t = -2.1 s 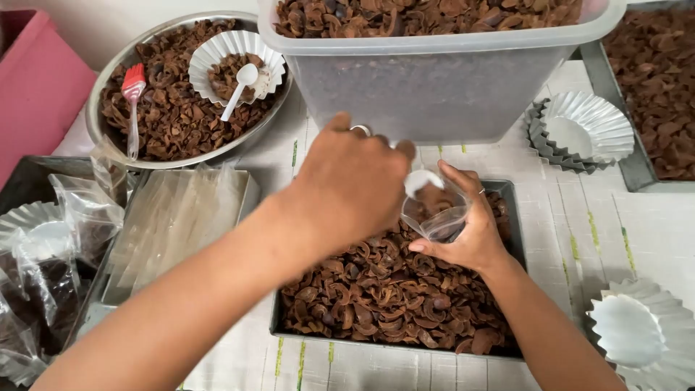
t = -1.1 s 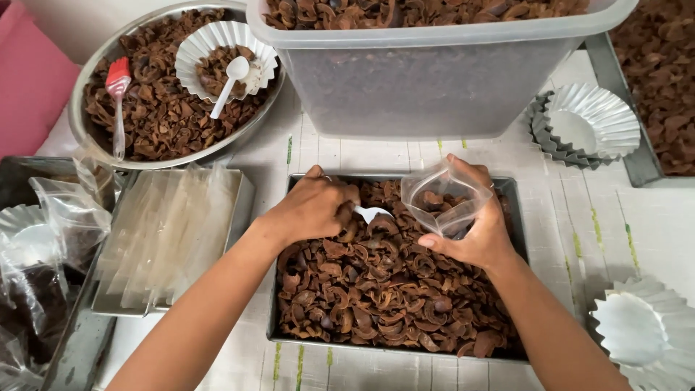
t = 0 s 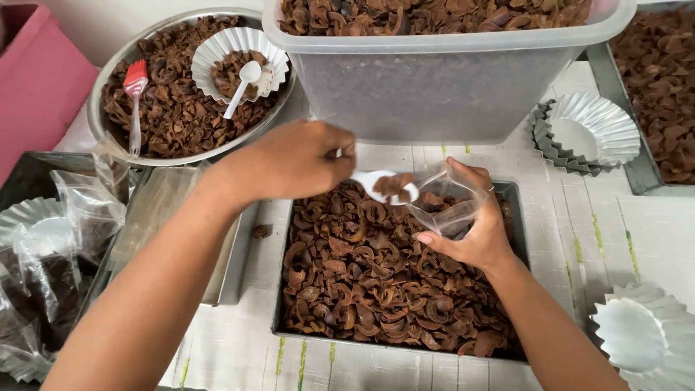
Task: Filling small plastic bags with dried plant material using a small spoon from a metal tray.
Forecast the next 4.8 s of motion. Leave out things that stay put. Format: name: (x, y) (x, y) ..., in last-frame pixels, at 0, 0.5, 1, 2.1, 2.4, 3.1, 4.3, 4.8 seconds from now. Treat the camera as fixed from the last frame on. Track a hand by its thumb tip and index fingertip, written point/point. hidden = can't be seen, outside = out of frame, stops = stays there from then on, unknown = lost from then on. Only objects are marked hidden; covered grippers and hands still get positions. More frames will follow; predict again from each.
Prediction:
white plastic spoon: (369, 180) (424, 152) (374, 184) (367, 207) (371, 181) hidden (387, 214) (378, 210)
small clear plastic bag: (446, 203) (456, 207) (471, 204) (464, 206) (459, 205) hidden (489, 203) (483, 202)
left hand: (349, 173)/(354, 170) (381, 156)/(402, 142) (351, 179)/(357, 178) (349, 207)/(361, 200) (350, 168)/(355, 157) (468, 211)/(471, 204) (373, 219)/(383, 212) (355, 201)/(366, 205)
right hand: (419, 235)/(454, 159) (429, 244)/(475, 164) (434, 230)/(476, 164) (429, 239)/(476, 159) (425, 238)/(467, 161) (445, 236)/(492, 173) (452, 229)/(506, 151) (445, 235)/(498, 157)

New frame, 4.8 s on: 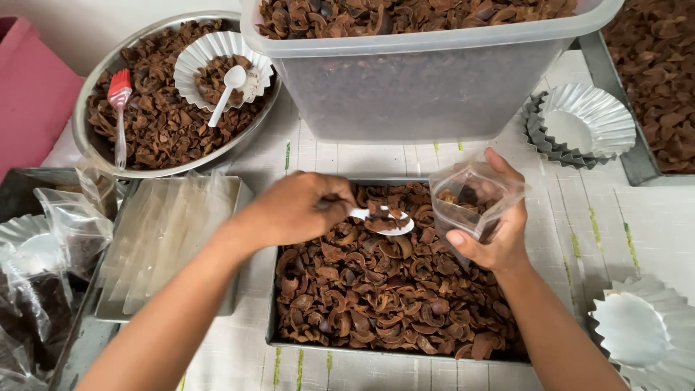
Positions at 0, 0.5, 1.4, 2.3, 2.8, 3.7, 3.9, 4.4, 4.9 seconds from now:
white plastic spoon: (367, 215) (449, 188) hidden (353, 192) (364, 205) (350, 214) (350, 195) (432, 172) (302, 260)
small clear plastic bag: (475, 202) (463, 217) (502, 218) (476, 199) (474, 199) (466, 205) (461, 207) stops
left hand: (343, 208)/(355, 210) (408, 214)/(406, 187) (457, 225)/(457, 214) (337, 193)/(331, 202) (349, 217)/(348, 217) (329, 210)/(334, 215) (324, 191)/(323, 208) (413, 170)/(394, 166) (275, 272)/(267, 271)
right hand: (438, 237)/(488, 155) (428, 248)/(467, 166) (491, 162)/(491, 214) (442, 229)/(494, 155) (442, 231)/(494, 155) (429, 247)/(483, 161) (431, 244)/(475, 163) (432, 245)/(481, 166) (429, 240)/(479, 159)

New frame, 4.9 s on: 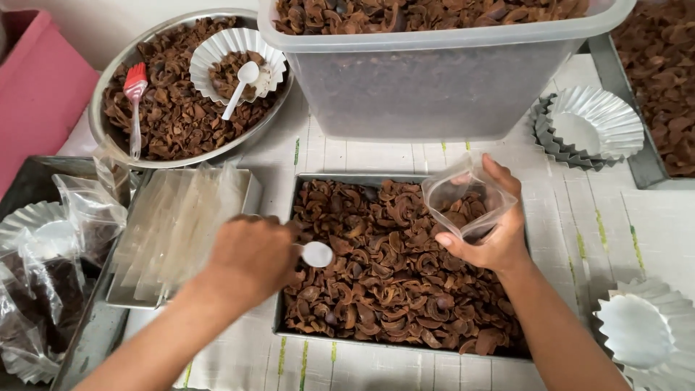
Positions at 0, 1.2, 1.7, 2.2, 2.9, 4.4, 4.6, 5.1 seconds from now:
white plastic spoon: (309, 252) (371, 210) (417, 166) (347, 214) (386, 226) hidden hidden (421, 168)
small clear plastic bag: (468, 204) (466, 204) (464, 207) (465, 206) (469, 202) (499, 227) (482, 227) (473, 205)
left hand: (284, 262)/(275, 262) (348, 217)/(339, 221) (371, 155)/(377, 159) (329, 212)/(327, 205) (372, 228)/(375, 227) (455, 230)/(468, 198) (456, 213)/(461, 200) (364, 160)/(389, 171)
right hand: (436, 235)/(488, 156) (434, 235)/(485, 158) (438, 240)/(485, 165) (435, 239)/(485, 160) (441, 239)/(492, 159) (445, 239)/(522, 155) (446, 239)/(496, 154) (448, 223)/(495, 158)

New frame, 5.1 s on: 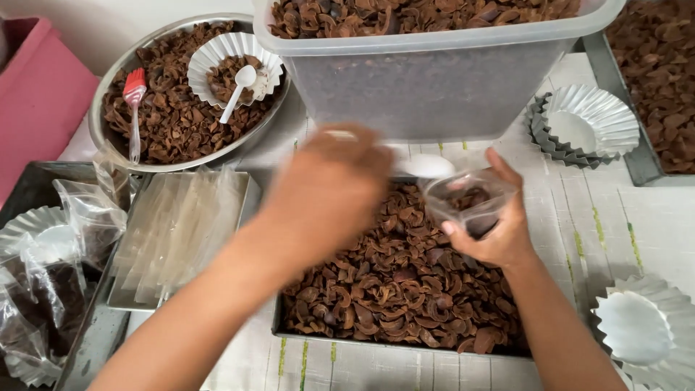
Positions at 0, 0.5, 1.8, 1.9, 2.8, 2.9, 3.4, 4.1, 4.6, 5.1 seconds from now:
white plastic spoon: (415, 165) (348, 240) (424, 181) (447, 187) (378, 216) (380, 219) (370, 227) (415, 181) (431, 177) (451, 173)
small clear plastic bag: (469, 202) (462, 198) (456, 207) (464, 209) (456, 198) (457, 197) (456, 198) (452, 202) (472, 214) (470, 207)
left hand: (359, 158)/(384, 169) (323, 254)/(320, 254) (390, 186)/(388, 184) (410, 178)/(418, 180) (363, 230)/(360, 230) (365, 231)/(370, 225) (359, 233)/(366, 233) (389, 183)/(380, 181) (446, 186)/(427, 179) (410, 146)/(406, 181)
right hand: (445, 220)/(490, 155) (443, 223)/(494, 148) (434, 229)/(482, 153) (431, 230)/(480, 154) (439, 227)/(488, 148) (439, 228)/(489, 149) (441, 226)/(487, 150) (424, 232)/(468, 155) (440, 232)/(486, 160) (452, 225)/(502, 158)

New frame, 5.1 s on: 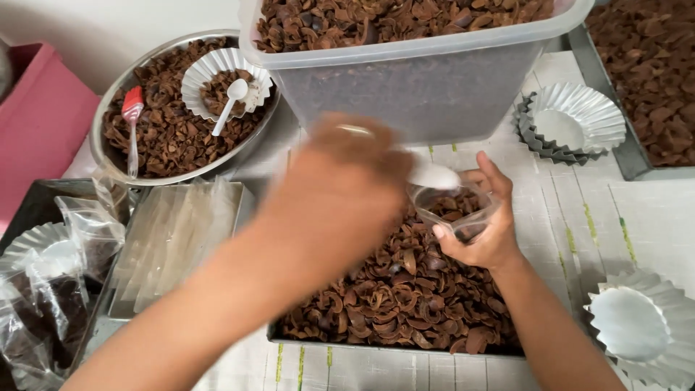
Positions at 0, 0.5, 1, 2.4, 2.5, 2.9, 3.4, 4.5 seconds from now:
white plastic spoon: (424, 175) (348, 221) (357, 228) (323, 206) (328, 221) (372, 241) (363, 233) (421, 189)
left hand: (383, 151)/(381, 184) (317, 231)/(317, 230) (366, 237)/(372, 235) (297, 210)/(293, 211) (309, 223)/(309, 224) (360, 246)/(363, 239) (351, 235)/(357, 234) (389, 176)/(381, 181)

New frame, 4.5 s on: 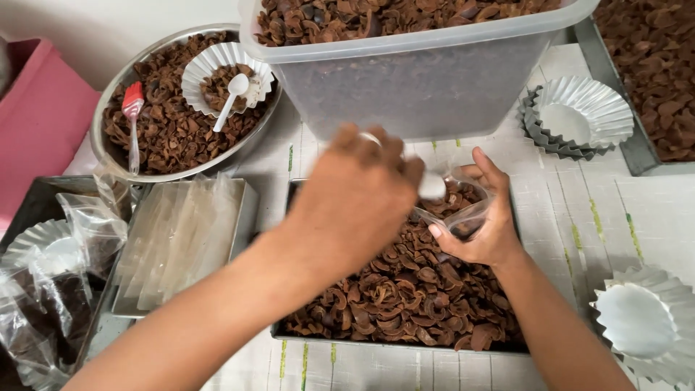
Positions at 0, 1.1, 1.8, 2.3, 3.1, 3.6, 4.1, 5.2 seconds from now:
white plastic spoon: (428, 186) (401, 161) (397, 223) (402, 226) (376, 212) (353, 208) (377, 224) (442, 195)
small clear plastic bag: (454, 206) (506, 205) (503, 229) (502, 215) (486, 206) (476, 190) (468, 193) (463, 201)
left hand: (395, 172)/(387, 177) (395, 197)/(375, 177) (416, 232)/(426, 248) (416, 237)/(422, 252) (376, 230)/(353, 185) (340, 204)/(332, 199) (367, 227)/(368, 226) (413, 193)/(410, 200)
right hand: (435, 227)/(481, 154) (538, 190)/(581, 121) (575, 197)/(573, 132) (522, 244)/(472, 155) (476, 247)/(461, 165) (436, 214)/(486, 169) (436, 219)/(481, 171) (428, 221)/(461, 170)

